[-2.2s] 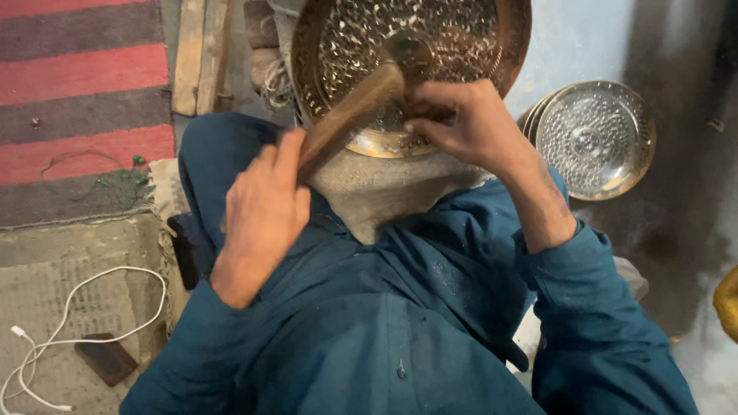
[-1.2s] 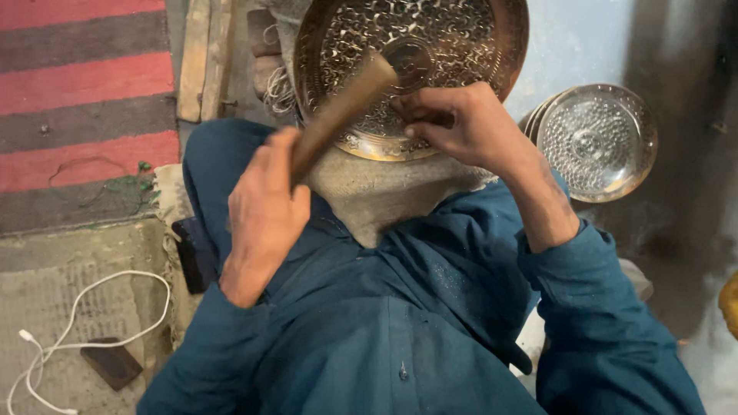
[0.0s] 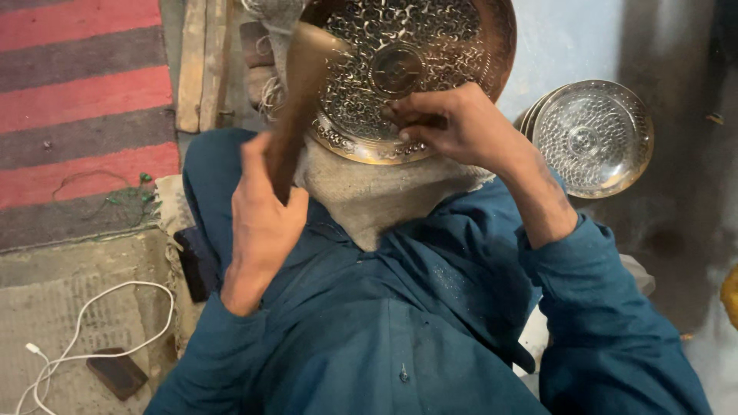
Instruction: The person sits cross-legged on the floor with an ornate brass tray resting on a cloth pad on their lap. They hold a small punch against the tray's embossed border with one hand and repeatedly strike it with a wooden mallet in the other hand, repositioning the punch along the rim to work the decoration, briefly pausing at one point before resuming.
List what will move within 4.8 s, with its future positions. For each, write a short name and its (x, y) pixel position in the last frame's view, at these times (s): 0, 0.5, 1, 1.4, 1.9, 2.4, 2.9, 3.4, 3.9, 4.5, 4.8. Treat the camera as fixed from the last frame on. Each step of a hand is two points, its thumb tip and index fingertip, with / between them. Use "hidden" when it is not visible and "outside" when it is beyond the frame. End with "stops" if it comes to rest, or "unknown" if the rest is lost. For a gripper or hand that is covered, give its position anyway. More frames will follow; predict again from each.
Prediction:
wooden mallet stick: (293, 127) (306, 265) (302, 287) (302, 287) (302, 287) (302, 287) (302, 287) (302, 287) (302, 287) (312, 277) (324, 281)
small metal punch: (391, 113) (581, 64) (520, 115) hidden hidden hidden hidden hidden hidden (581, 138) (463, 142)
left hand: (299, 182)/(268, 129) (307, 293)/(312, 255) (296, 146)/(277, 117) (292, 52)/(298, 8) outside/(186, 14) (260, 17)/(285, 19) (268, 49)/(291, 48) (233, 40)/(256, 56) (214, 55)/(226, 38) (293, 270)/(286, 256) (311, 299)/(303, 264)
right hand: (406, 136)/(394, 112) (573, 52)/(590, 33) (514, 85)/(501, 99) (519, 85)/(499, 108) (555, 229)/(546, 253) (541, 283)/(524, 291) (543, 368)/(545, 342) (576, 152)/(572, 150) outside/(729, 79) (570, 153)/(561, 146) (463, 164)/(455, 142)

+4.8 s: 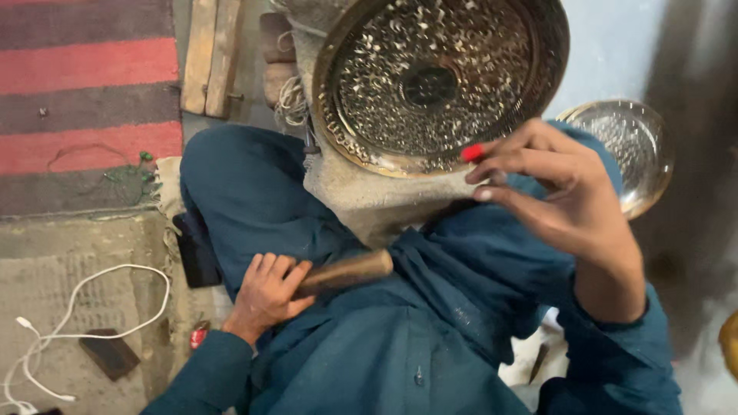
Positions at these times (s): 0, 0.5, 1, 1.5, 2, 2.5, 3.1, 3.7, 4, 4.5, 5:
wooden mallet stick: (323, 279) (324, 261) (265, 249) (287, 180) (307, 153) (296, 145) (297, 146) (284, 117) (299, 144) (295, 132) (307, 139)
small metal punch: (490, 173) (440, 128) (406, 141) (403, 139) (402, 132) (403, 135) (401, 136) stops
left hand: (309, 299)/(305, 264) (316, 281)/(304, 252) (294, 254)/(254, 247) (304, 232)/(271, 190) (282, 205)/(282, 150) (268, 180)/(289, 117) (263, 169)/(294, 113) (283, 174)/(263, 100) (264, 181)/(284, 120) (285, 188)/(274, 123) (269, 179)/(287, 115)
right hand: (487, 195)/(482, 173) (434, 151)/(429, 124) (411, 156)/(404, 131) (401, 152)/(399, 124) (401, 150)/(402, 118) (401, 150)/(402, 121) (398, 151)/(397, 120) (399, 154)/(394, 121) (397, 153)/(395, 121) (398, 152)/(397, 122) (395, 155)/(395, 127)

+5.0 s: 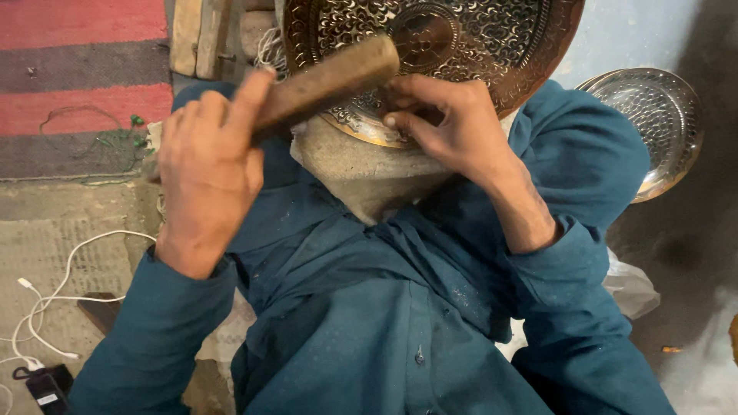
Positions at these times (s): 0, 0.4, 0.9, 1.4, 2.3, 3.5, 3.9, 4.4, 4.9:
wooden mallet stick: (294, 101) (291, 102) (270, 106) (302, 115) (280, 92) (277, 109) (282, 102) (313, 122) (296, 112)
left hand: (250, 144)/(264, 70) (247, 145)/(262, 69) (270, 165)/(248, 100) (292, 171)/(272, 103) (278, 154)/(247, 84) (281, 164)/(255, 103) (290, 161)/(260, 103) (280, 172)/(278, 110) (277, 159)/(261, 92)

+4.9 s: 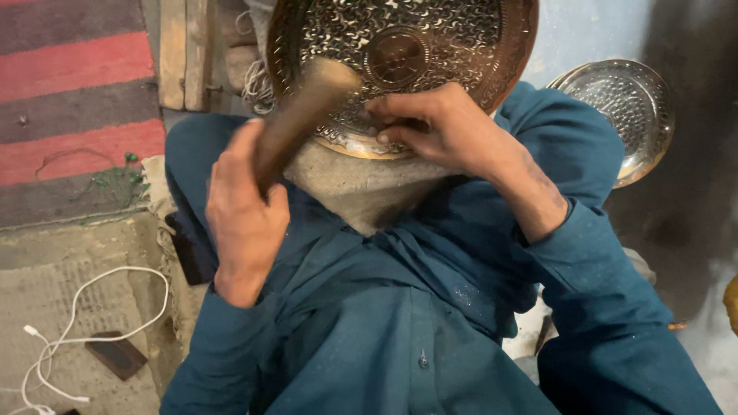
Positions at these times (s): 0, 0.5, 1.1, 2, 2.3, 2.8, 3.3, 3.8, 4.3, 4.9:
wooden mallet stick: (288, 136) (266, 135) (300, 130) (268, 112) (300, 128) (308, 141) (284, 122) (309, 141) (296, 140) (299, 128)
small metal punch: (370, 115) (380, 115) (393, 106) (390, 108) (392, 107) (395, 107) (389, 106) stops
left hand: (274, 182)/(254, 121) (275, 184)/(245, 130) (294, 190)/(269, 136) (275, 170)/(239, 107) (279, 184)/(272, 129) (278, 191)/(279, 130) (280, 181)/(258, 121) (277, 190)/(275, 125) (265, 187)/(264, 122) (288, 189)/(265, 134)
right hand: (385, 140)/(374, 111) (388, 136)/(377, 109) (401, 131)/(393, 101) stops

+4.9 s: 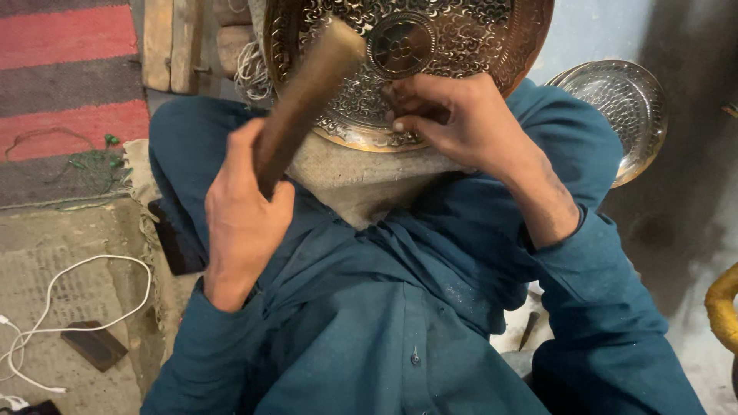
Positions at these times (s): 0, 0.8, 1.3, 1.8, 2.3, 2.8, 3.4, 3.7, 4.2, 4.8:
wooden mallet stick: (295, 115) (303, 134) (286, 108) (302, 127) (306, 139) (314, 137) (305, 113) (312, 132) (293, 112) (312, 127)
small metal punch: (390, 98) (390, 99) (388, 97) (389, 100) (396, 98) (401, 93) (404, 95) (404, 97) (397, 93) (405, 95)
left hand: (281, 179)/(259, 120) (273, 185)/(267, 125) (279, 174)/(255, 116) (274, 181)/(265, 123) (274, 192)/(267, 133) (295, 194)/(282, 141) (292, 176)/(266, 115) (279, 184)/(276, 124) (282, 175)/(256, 110) (284, 183)/(280, 120)
right hand: (401, 123)/(391, 90) (402, 123)/(391, 92) (401, 123)/(393, 93) (401, 126)/(394, 94) (405, 123)/(393, 92) (410, 120)/(401, 86) (415, 120)/(410, 89) (410, 120)/(403, 90) (407, 119)/(398, 85) (417, 120)/(408, 87)

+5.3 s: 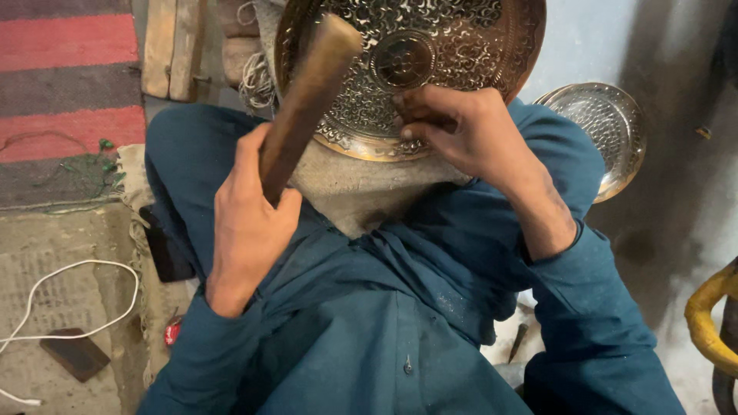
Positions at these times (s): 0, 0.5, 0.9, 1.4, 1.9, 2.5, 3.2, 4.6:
wooden mallet stick: (296, 120) (303, 126) (304, 122) (312, 238) (289, 291) stops
small metal punch: (400, 107) (396, 110) (398, 109) (558, 27) (553, 55) (561, 82) hidden hidden
left hand: (288, 182)/(269, 124) (283, 182)/(267, 117) (281, 176)/(260, 117) (292, 278)/(306, 229) (268, 145)/(252, 107) outside (242, 107)/(227, 94) unknown
right hand: (411, 128)/(401, 99) (406, 132)/(402, 101) (407, 132)/(402, 100) (538, 34)/(558, 13) (543, 43)/(532, 41) (563, 27)/(540, 34) (573, 165)/(596, 157) unknown

